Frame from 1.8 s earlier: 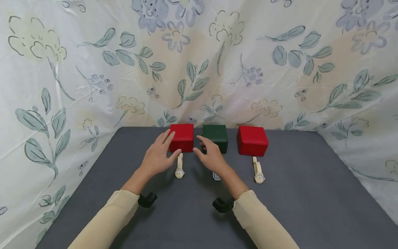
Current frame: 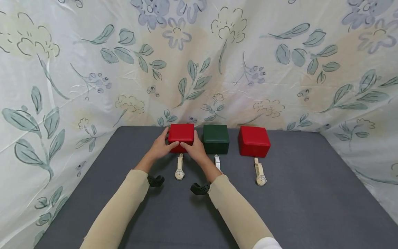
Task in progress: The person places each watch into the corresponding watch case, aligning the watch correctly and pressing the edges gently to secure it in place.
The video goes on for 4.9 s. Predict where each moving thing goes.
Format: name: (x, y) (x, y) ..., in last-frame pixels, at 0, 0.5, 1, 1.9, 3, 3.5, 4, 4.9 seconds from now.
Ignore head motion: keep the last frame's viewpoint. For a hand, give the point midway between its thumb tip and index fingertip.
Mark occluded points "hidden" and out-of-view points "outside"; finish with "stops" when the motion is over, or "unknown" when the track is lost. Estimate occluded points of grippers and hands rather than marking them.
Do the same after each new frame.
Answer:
white watch cushion: hidden hidden (180, 142) (180, 142) (181, 139) (181, 138) (179, 134) (170, 145)
left hand: (174, 135) (174, 136) (174, 134) (172, 120) (181, 139) (183, 139) (181, 133) (172, 145)

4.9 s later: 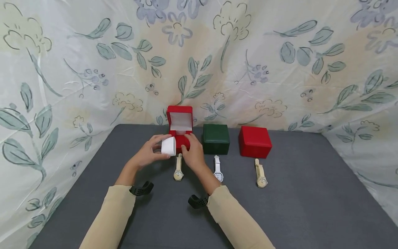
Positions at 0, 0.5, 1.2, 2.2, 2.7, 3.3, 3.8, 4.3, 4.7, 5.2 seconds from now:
white watch cushion: (169, 146) (166, 155) (164, 162) (166, 171) (172, 169) (181, 159) (181, 146) (185, 148) (187, 153) (182, 143)
cream strap watch: (178, 170) (178, 170) (178, 171) (180, 164) (182, 164) (190, 152) (191, 144) (195, 142) (193, 144) (188, 138)
left hand: (171, 146) (169, 155) (166, 161) (169, 169) (176, 167) (185, 157) (184, 143) (188, 145) (190, 149) (184, 140)
right hand: (184, 140) (185, 146) (178, 168) (179, 166) (180, 165) (189, 151) (194, 148) (197, 145) stops

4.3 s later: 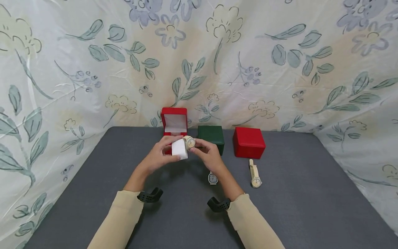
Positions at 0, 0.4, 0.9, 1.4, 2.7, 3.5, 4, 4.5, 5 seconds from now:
white watch cushion: (180, 149) (182, 153) (177, 143) (172, 140) (188, 149) (176, 142) stops
cream strap watch: (190, 143) (188, 145) (182, 139) (176, 138) (188, 149) (176, 141) stops
left hand: (182, 146) (185, 150) (178, 141) (173, 137) (186, 149) (175, 141) (173, 137) stops
right hand: (191, 146) (192, 146) (190, 146) (186, 144) (189, 148) (181, 144) (179, 141) stops

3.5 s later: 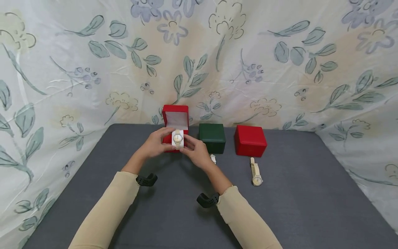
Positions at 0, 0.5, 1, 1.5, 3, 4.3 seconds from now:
left hand: (176, 138) (175, 134) (174, 135) (174, 136) (167, 109) (167, 117)
right hand: (182, 142) (180, 138) (179, 138) (179, 139) (184, 138) (187, 120)

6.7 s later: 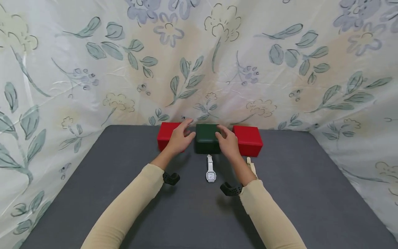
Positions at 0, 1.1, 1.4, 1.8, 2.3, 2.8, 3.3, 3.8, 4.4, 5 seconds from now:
white watch cushion: hidden hidden (209, 143) (209, 143) (209, 143) (210, 142) (211, 142) (211, 137) (204, 142) (198, 152)
left hand: (195, 126) (203, 138) (202, 134) (202, 128) (204, 126) (211, 140) (213, 142) (214, 136) (206, 141) (200, 150)
right hand: (218, 129) (217, 140) (218, 140) (221, 141) (222, 142) (222, 142) (222, 142) stops

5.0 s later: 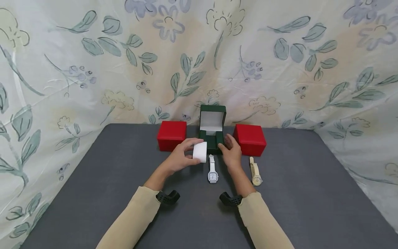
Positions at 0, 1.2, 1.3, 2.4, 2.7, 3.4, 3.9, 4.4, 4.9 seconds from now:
white watch cushion: (200, 152) (200, 155) (200, 156) (204, 166) (203, 155) (194, 143) (205, 147) (210, 149) (213, 153)
white strap watch: (213, 173) (213, 173) (212, 173) (215, 165) (213, 152) (202, 140) (210, 146) (214, 150) (214, 149)
left hand: (202, 150) (203, 153) (203, 154) (208, 165) (204, 154) (198, 143) (205, 147) (209, 149) (211, 152)
right hand: (225, 138) (212, 169) (211, 169) (213, 164) (213, 159) (210, 160) (212, 147) stops

